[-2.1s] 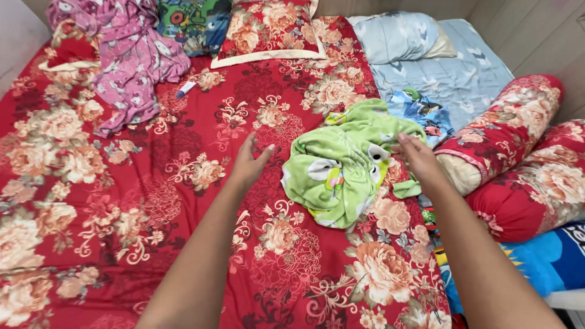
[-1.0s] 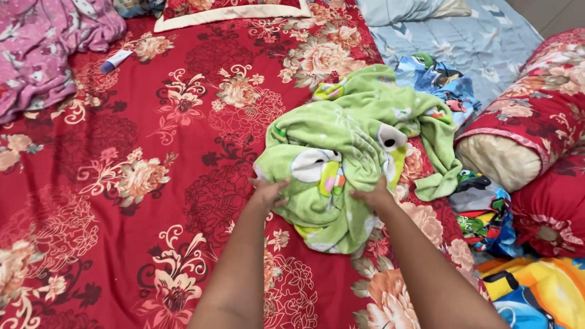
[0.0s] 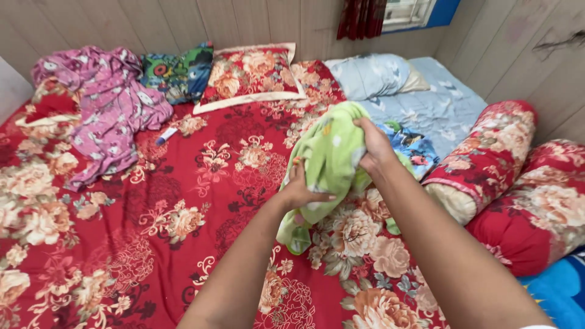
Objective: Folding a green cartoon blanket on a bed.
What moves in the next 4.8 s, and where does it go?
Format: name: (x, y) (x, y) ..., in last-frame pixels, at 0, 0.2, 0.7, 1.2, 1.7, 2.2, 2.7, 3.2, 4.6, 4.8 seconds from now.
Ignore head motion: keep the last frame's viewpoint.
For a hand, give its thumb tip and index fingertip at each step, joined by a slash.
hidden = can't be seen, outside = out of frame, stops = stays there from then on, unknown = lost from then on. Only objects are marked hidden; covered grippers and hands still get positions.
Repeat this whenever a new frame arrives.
green cartoon blanket: (329, 164) (340, 156) (344, 142) (286, 187) (265, 176) (303, 175) (319, 178) (308, 181) (304, 223) (299, 229)
left hand: (332, 202)/(296, 158) (303, 153)/(306, 130) (281, 58)/(291, 51) outside outside (281, 88)/(233, 14) (334, 74)/(267, 48) (272, 75)/(282, 51) (238, 69)/(249, 66) (307, 114)/(295, 102)
right hand: (354, 121)/(342, 117) (371, 71)/(358, 68) outside (275, 156)/(288, 111) (248, 82)/(268, 39) outside outside outside (275, 121)/(271, 101) (292, 73)/(286, 70)

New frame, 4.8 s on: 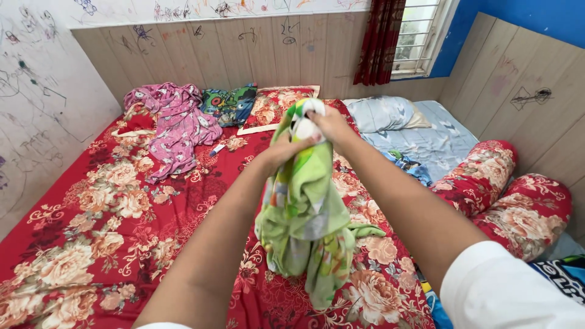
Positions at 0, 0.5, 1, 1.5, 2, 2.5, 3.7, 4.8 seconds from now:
green cartoon blanket: (306, 206) (305, 203) (309, 202) (304, 203) (313, 205) (301, 210) (294, 210) (296, 223)
left hand: (315, 138)/(309, 131) (285, 94)/(295, 99) (276, 109)/(284, 100) (274, 99)/(276, 102) (309, 140)/(294, 108) (281, 95)/(289, 98) (263, 113)/(242, 114) (302, 134)/(302, 116)
right hand: (309, 116)/(305, 114) (304, 114)/(303, 104) (302, 97)/(306, 94) (299, 118)/(299, 117) (308, 89)/(302, 95) (294, 122)/(295, 113) (322, 119)/(326, 120) (298, 112)/(300, 104)

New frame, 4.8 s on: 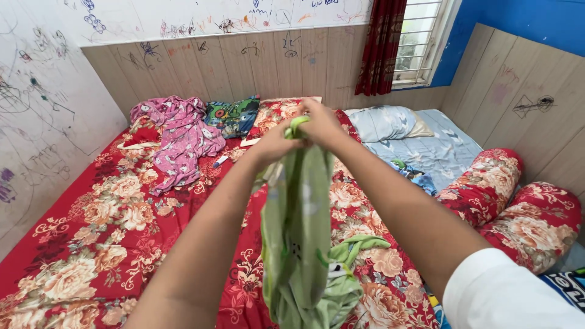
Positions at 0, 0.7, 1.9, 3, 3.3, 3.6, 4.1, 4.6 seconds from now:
green cartoon blanket: (302, 233) (289, 221) (298, 219) (317, 227) (311, 224) (312, 219) (306, 218) (305, 229)
left hand: (307, 145)/(307, 128) (217, 116)/(221, 120) (243, 113)/(245, 113) (309, 146)/(302, 121) (300, 133)/(295, 133) (275, 120)/(270, 120) (233, 124)/(231, 126) (302, 127)/(307, 136)
right hand: (303, 124)/(305, 117) (353, 136)/(353, 131) (326, 143)/(329, 135) (325, 127)/(326, 128) (318, 137)/(314, 129) (350, 141)/(350, 132) (389, 134)/(391, 135) (340, 118)/(335, 124)

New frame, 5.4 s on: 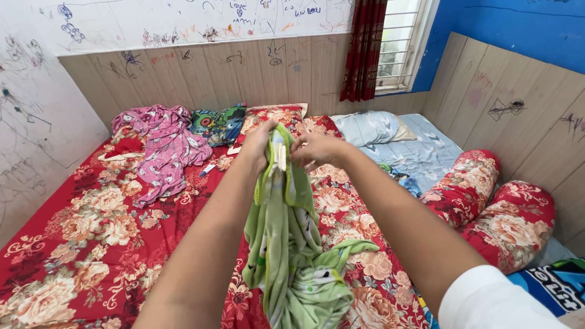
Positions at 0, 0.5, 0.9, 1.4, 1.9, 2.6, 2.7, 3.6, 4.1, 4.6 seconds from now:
green cartoon blanket: (288, 238) (290, 234) (288, 236) (291, 238) (290, 240) (291, 246) (291, 246) (297, 257) (300, 260) (306, 269)
left hand: (276, 122)/(281, 128) (268, 120)/(273, 121) (263, 120)/(267, 119) (309, 152)/(292, 143) (288, 141)/(291, 139) (294, 148)/(298, 149) (294, 149)/(298, 148) (295, 151)/(298, 147) (300, 154)/(301, 155) (303, 164)/(303, 165)
right hand: (290, 158)/(292, 155) (301, 137)/(295, 127) (281, 150)/(283, 142) (304, 126)/(299, 123) (304, 131)/(296, 117) (300, 143)/(294, 135) (300, 143)/(295, 137) (297, 144)/(296, 144) (305, 149)/(302, 146) (319, 155)/(315, 152)

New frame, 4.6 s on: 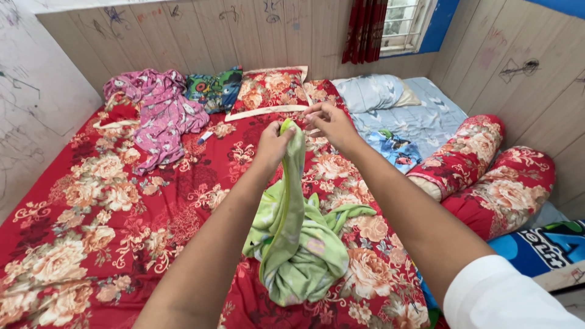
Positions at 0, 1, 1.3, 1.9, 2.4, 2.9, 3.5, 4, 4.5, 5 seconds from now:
green cartoon blanket: (297, 230) (300, 233) (300, 230) (299, 242) (294, 243) (291, 245) (297, 244) (300, 237) (293, 250) (284, 244)
left hand: (293, 127)/(293, 129) (296, 185)/(295, 185) (303, 199)/(302, 197) (309, 227)/(308, 227) (305, 243)/(304, 242) (302, 240)/(301, 239) (306, 219)/(305, 219) (312, 184)/(311, 185) (302, 186)/(296, 170) (276, 170)/(267, 162)
right hand: (310, 117)/(306, 115) (329, 176)/(326, 174) (336, 193)/(334, 191) (345, 231)/(342, 228) (338, 254)/(338, 253) (334, 263)/(340, 256) (332, 223)/(337, 218) (317, 173)/(314, 168) (300, 179)/(294, 166) (278, 162)/(281, 156)

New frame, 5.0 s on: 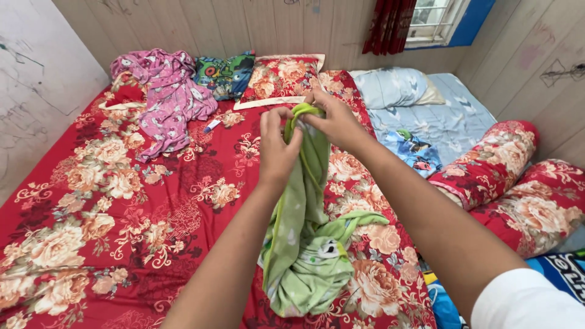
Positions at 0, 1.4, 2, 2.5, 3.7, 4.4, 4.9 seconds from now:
green cartoon blanket: (302, 224) (312, 186) (324, 178) (320, 160) (319, 183) (343, 162) (361, 139)
left hand: (299, 129)/(288, 117) (325, 133)/(319, 136) (299, 177)/(291, 174) (248, 120)/(249, 123) (315, 99)/(313, 84) (336, 79)/(327, 75) (343, 131)/(329, 128)
right hand: (301, 120)/(305, 113) (326, 35)/(335, 26) (387, 14)/(401, 13) (425, 23)/(442, 22) (328, 87)/(329, 77) (341, 5)/outside outside

